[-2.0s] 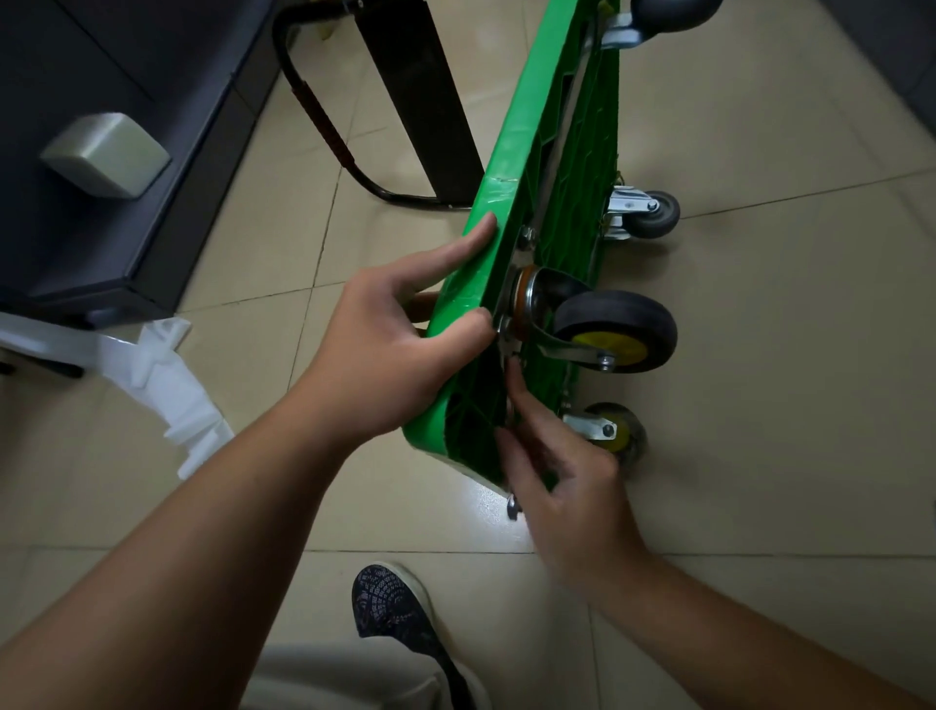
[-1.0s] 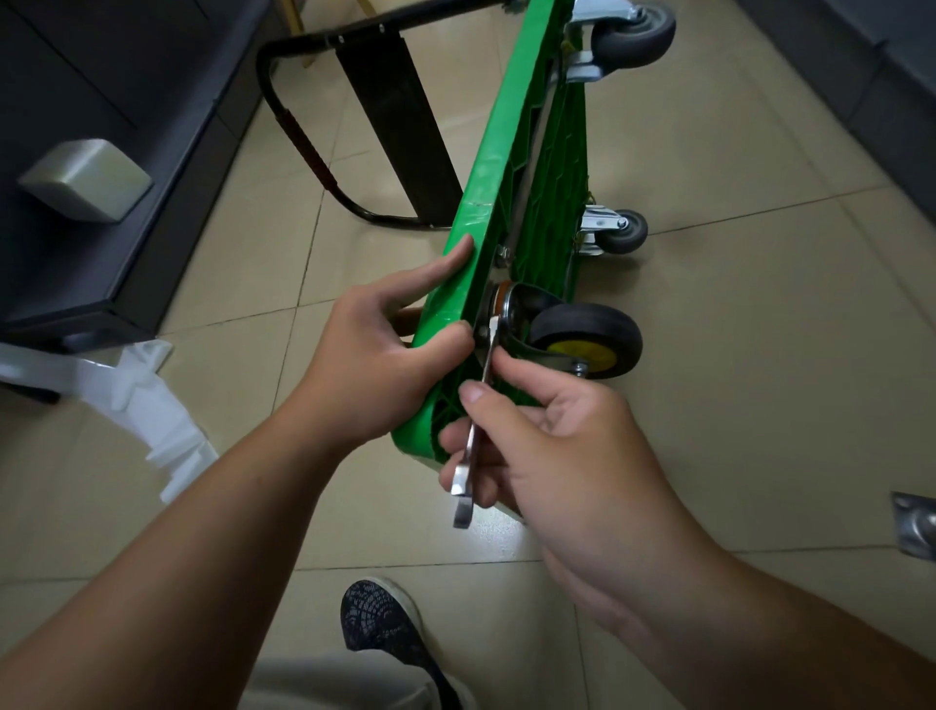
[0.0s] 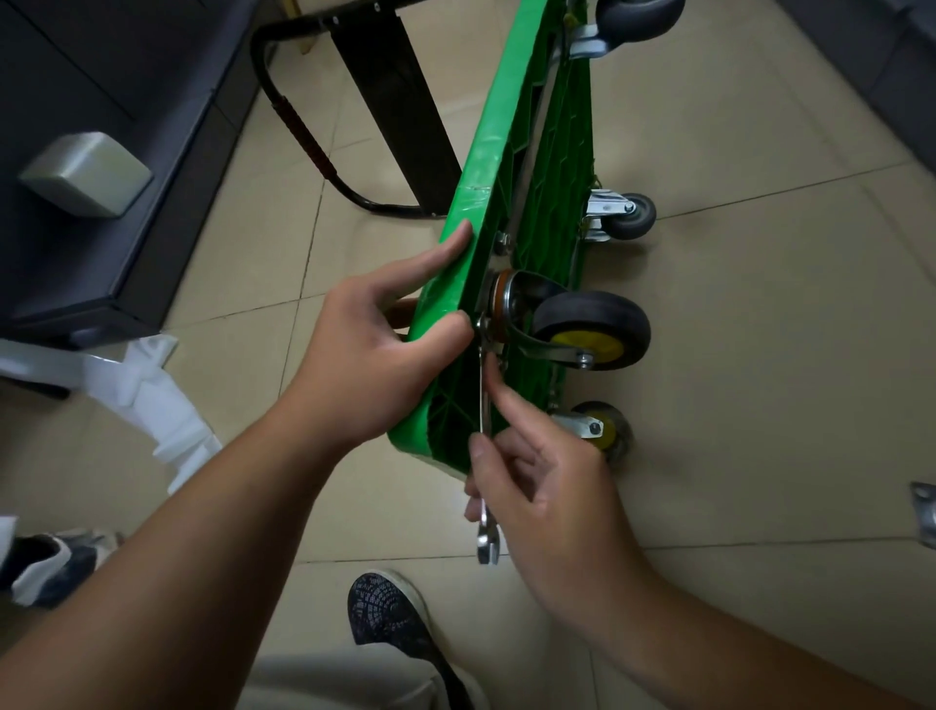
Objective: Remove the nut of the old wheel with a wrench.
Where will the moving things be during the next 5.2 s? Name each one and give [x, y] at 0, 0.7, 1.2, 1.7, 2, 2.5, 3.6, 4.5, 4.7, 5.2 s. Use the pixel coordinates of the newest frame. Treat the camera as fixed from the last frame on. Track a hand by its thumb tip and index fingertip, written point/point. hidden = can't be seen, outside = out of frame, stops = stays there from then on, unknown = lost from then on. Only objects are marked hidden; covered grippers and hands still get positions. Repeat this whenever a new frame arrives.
silver open-ended wrench: [484, 432] [552, 431] [486, 429] [516, 369] [561, 445] [500, 425] [549, 432] [490, 424] [482, 425] [512, 401]
right hand: [471, 444]/[480, 354] [560, 456]/[555, 381] [477, 424]/[475, 344] [541, 402]/[522, 338] [564, 465]/[565, 395] [493, 425]/[498, 363] [546, 453]/[536, 434] [469, 379]/[474, 398] [463, 383]/[473, 397] [506, 415]/[511, 416]

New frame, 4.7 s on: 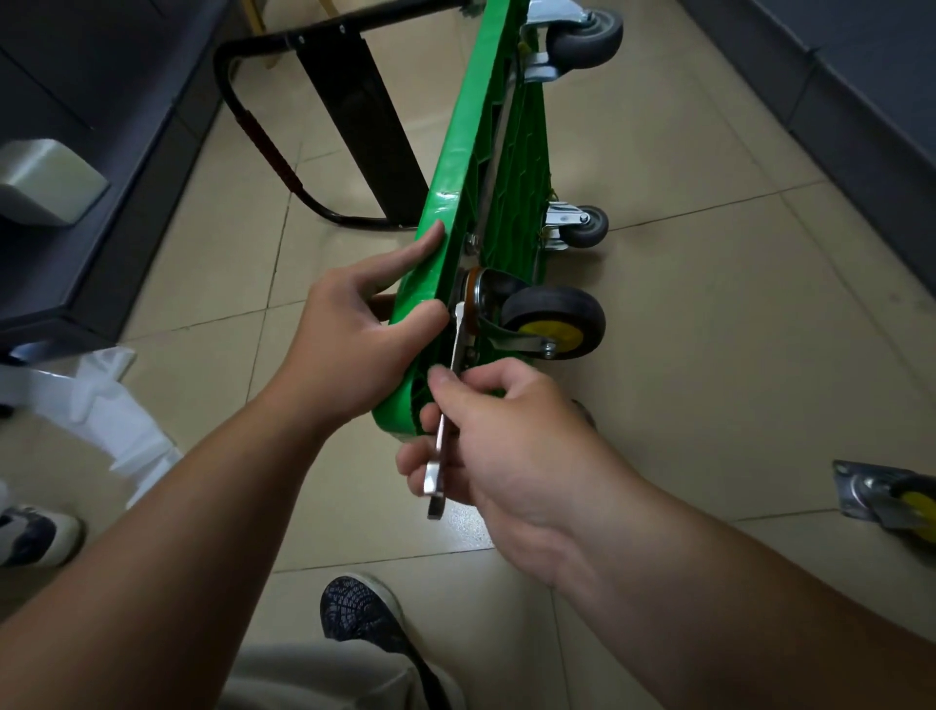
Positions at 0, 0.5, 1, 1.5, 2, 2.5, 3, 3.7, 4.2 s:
silver open-ended wrench: [448, 403] [480, 338] hidden [490, 415] [469, 406] [460, 403] [496, 377] [603, 453] [590, 514]
left hand: [436, 303]/[443, 223] [435, 305]/[443, 226] [443, 302]/[449, 226] [440, 301]/[448, 224] [440, 302]/[448, 225] [438, 302]/[447, 226] [431, 301]/[439, 224] [441, 297]/[443, 218] [447, 342]/[424, 230]
right hand: [430, 365]/[440, 378] [471, 400]/[476, 400] [490, 425]/[509, 442] [445, 377]/[448, 399] [435, 366]/[436, 398] [425, 361]/[419, 389] [453, 403]/[474, 412] [586, 460]/[587, 449] [603, 530]/[591, 521]

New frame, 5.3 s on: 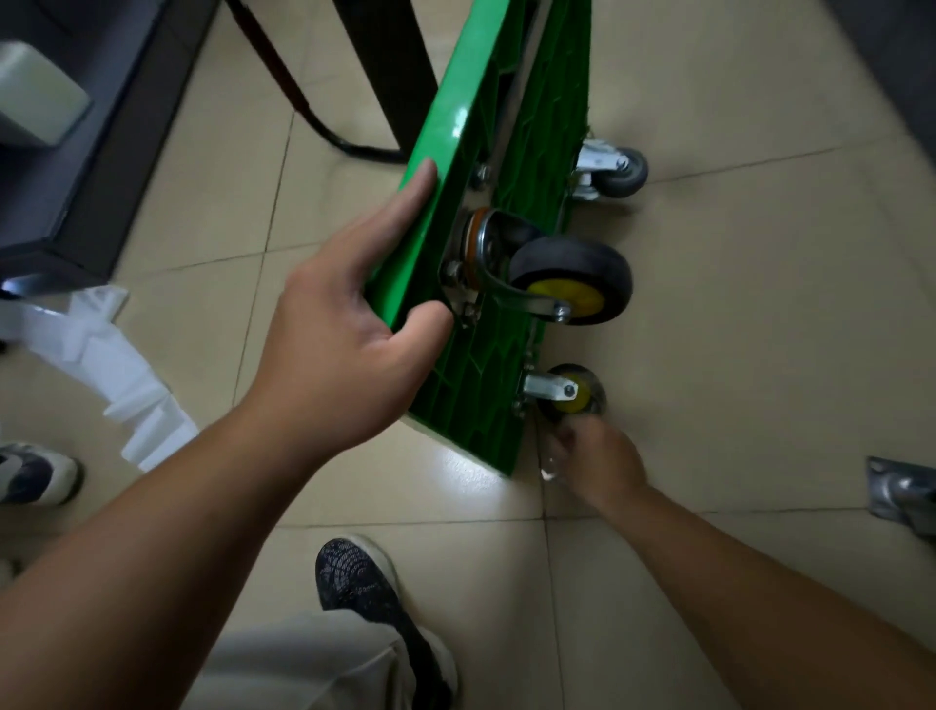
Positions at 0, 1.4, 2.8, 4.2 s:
left hand: [427, 299]/[424, 162] [424, 248]/[430, 164] [433, 242]/[435, 161] [435, 241]/[436, 158]
right hand: [551, 442]/[561, 450] [472, 276]/[475, 255] [463, 271]/[486, 257] [454, 275]/[477, 269]

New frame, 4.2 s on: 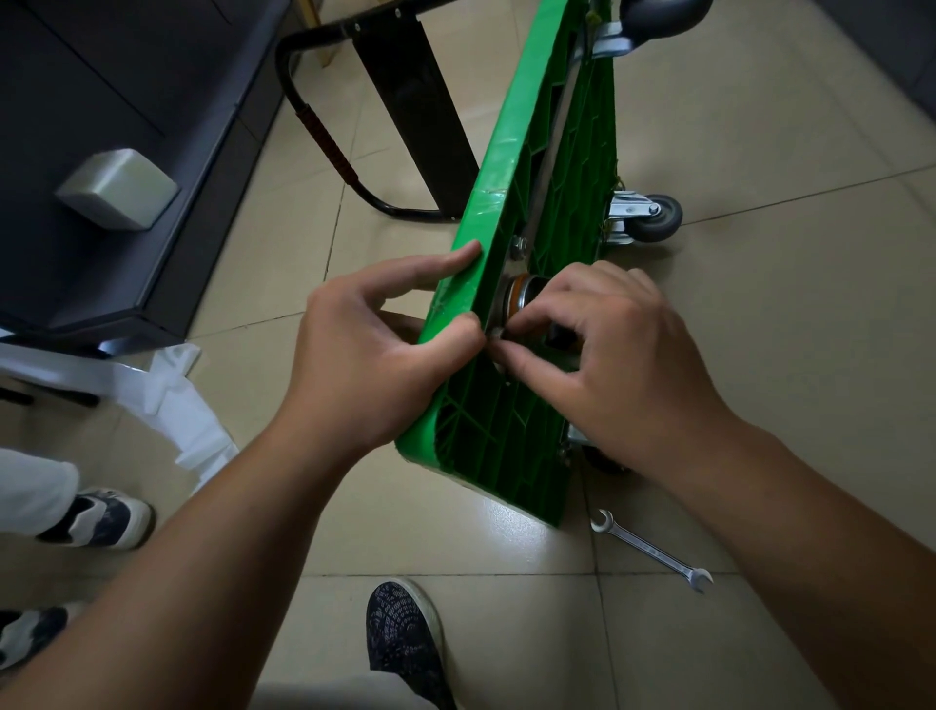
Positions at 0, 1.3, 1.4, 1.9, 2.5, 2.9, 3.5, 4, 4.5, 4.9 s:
small steel hex nut: [494, 335] [495, 334] [495, 335] [496, 335] [497, 335] [499, 332] [499, 339] [507, 325] [563, 338] [619, 469]
left hand: [474, 317]/[473, 241] [468, 317]/[469, 244] [467, 317]/[471, 243] [467, 317]/[471, 243] [472, 317]/[473, 244] [471, 318]/[472, 246] [472, 314]/[471, 245] [471, 319]/[471, 248] [518, 359]/[481, 230] [504, 360]/[471, 248]
right hand: [493, 343]/[514, 334] [497, 345]/[514, 330] [499, 349]/[513, 328] [497, 346]/[509, 326] [502, 350]/[516, 326] [501, 343]/[522, 317] [512, 341]/[522, 326] [512, 332]/[527, 317] [569, 356]/[561, 323] [620, 478]/[630, 463]

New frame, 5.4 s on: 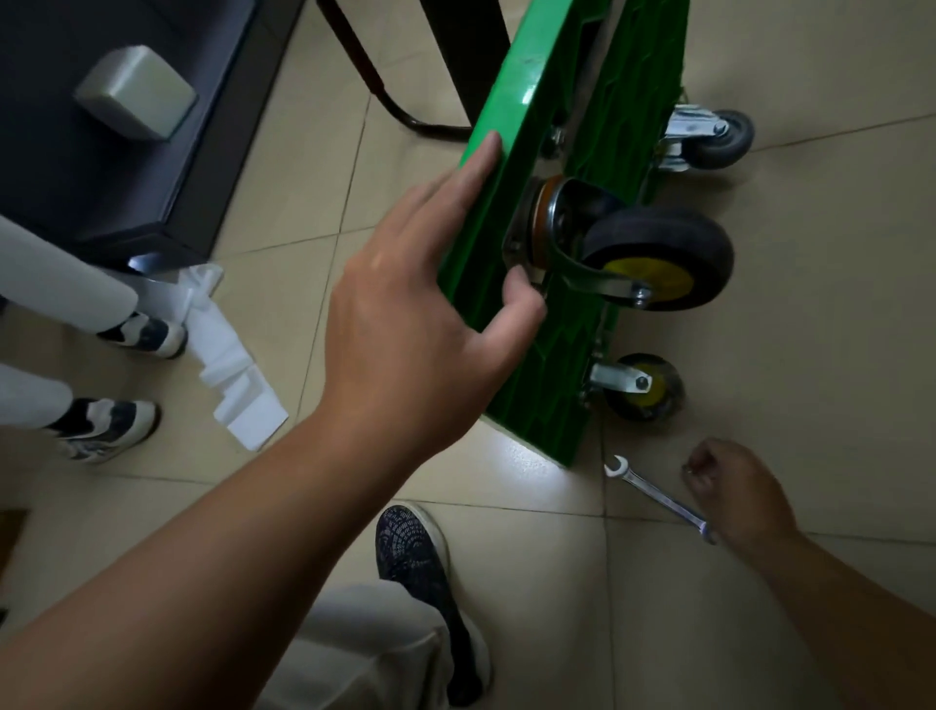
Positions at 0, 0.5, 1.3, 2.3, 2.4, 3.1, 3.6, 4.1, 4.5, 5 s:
silver open-ended wrench: [663, 498] [663, 498] [639, 492] [585, 370] [577, 371] [530, 368] [538, 379] [544, 355] [549, 338] [589, 363]
left hand: [514, 271]/[480, 140] [510, 275]/[486, 143] [517, 274]/[497, 138] [498, 221]/[511, 106] [499, 225]/[513, 115] [506, 240]/[517, 128] [516, 244]/[524, 120] [511, 242]/[514, 126] [510, 236]/[517, 120] [529, 245]/[533, 128]
right hand: [689, 475]/[696, 475] [699, 470]/[706, 473] [633, 494]/[635, 497] [587, 392]/[586, 333] [578, 384]/[578, 327] [526, 342]/[486, 356] [526, 349]/[498, 351] [546, 335]/[537, 319] [552, 354]/[518, 331] [602, 382]/[606, 324]

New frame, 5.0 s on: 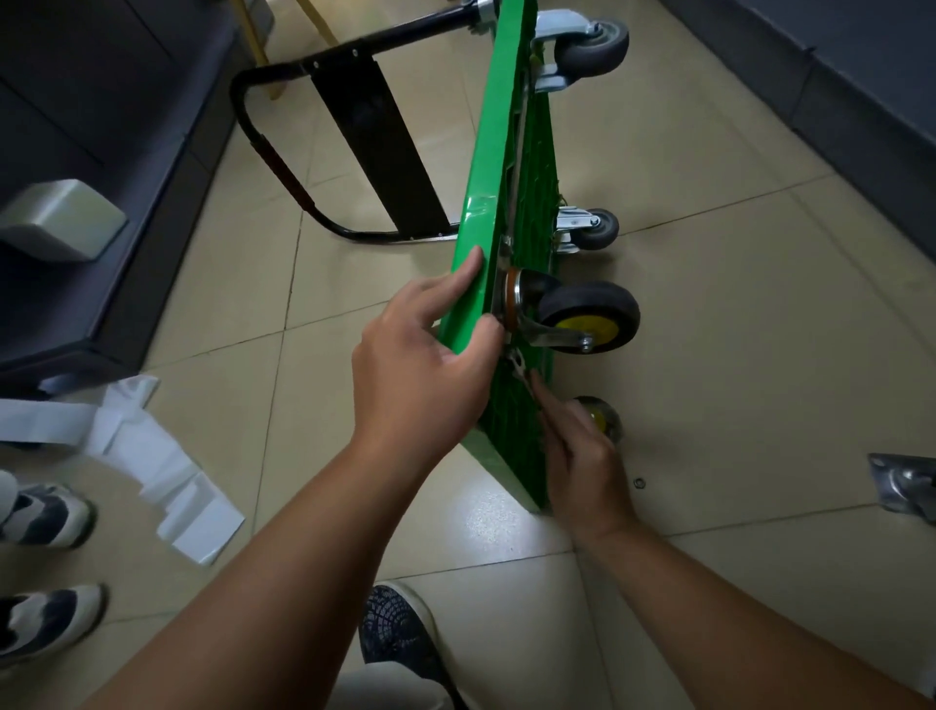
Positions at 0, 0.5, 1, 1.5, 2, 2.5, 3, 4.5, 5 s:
silver open-ended wrench: [538, 403] [549, 469] [530, 400] [519, 412] [563, 445] [518, 418] [516, 411] [520, 408] [601, 441]
right hand: [551, 415]/[545, 370] [543, 441]/[537, 401] [513, 362]/[499, 363] [519, 423]/[513, 372] [562, 419]/[546, 409] [505, 380]/[489, 377] [518, 426]/[512, 383] [523, 427]/[519, 388] [605, 440]/[594, 434]

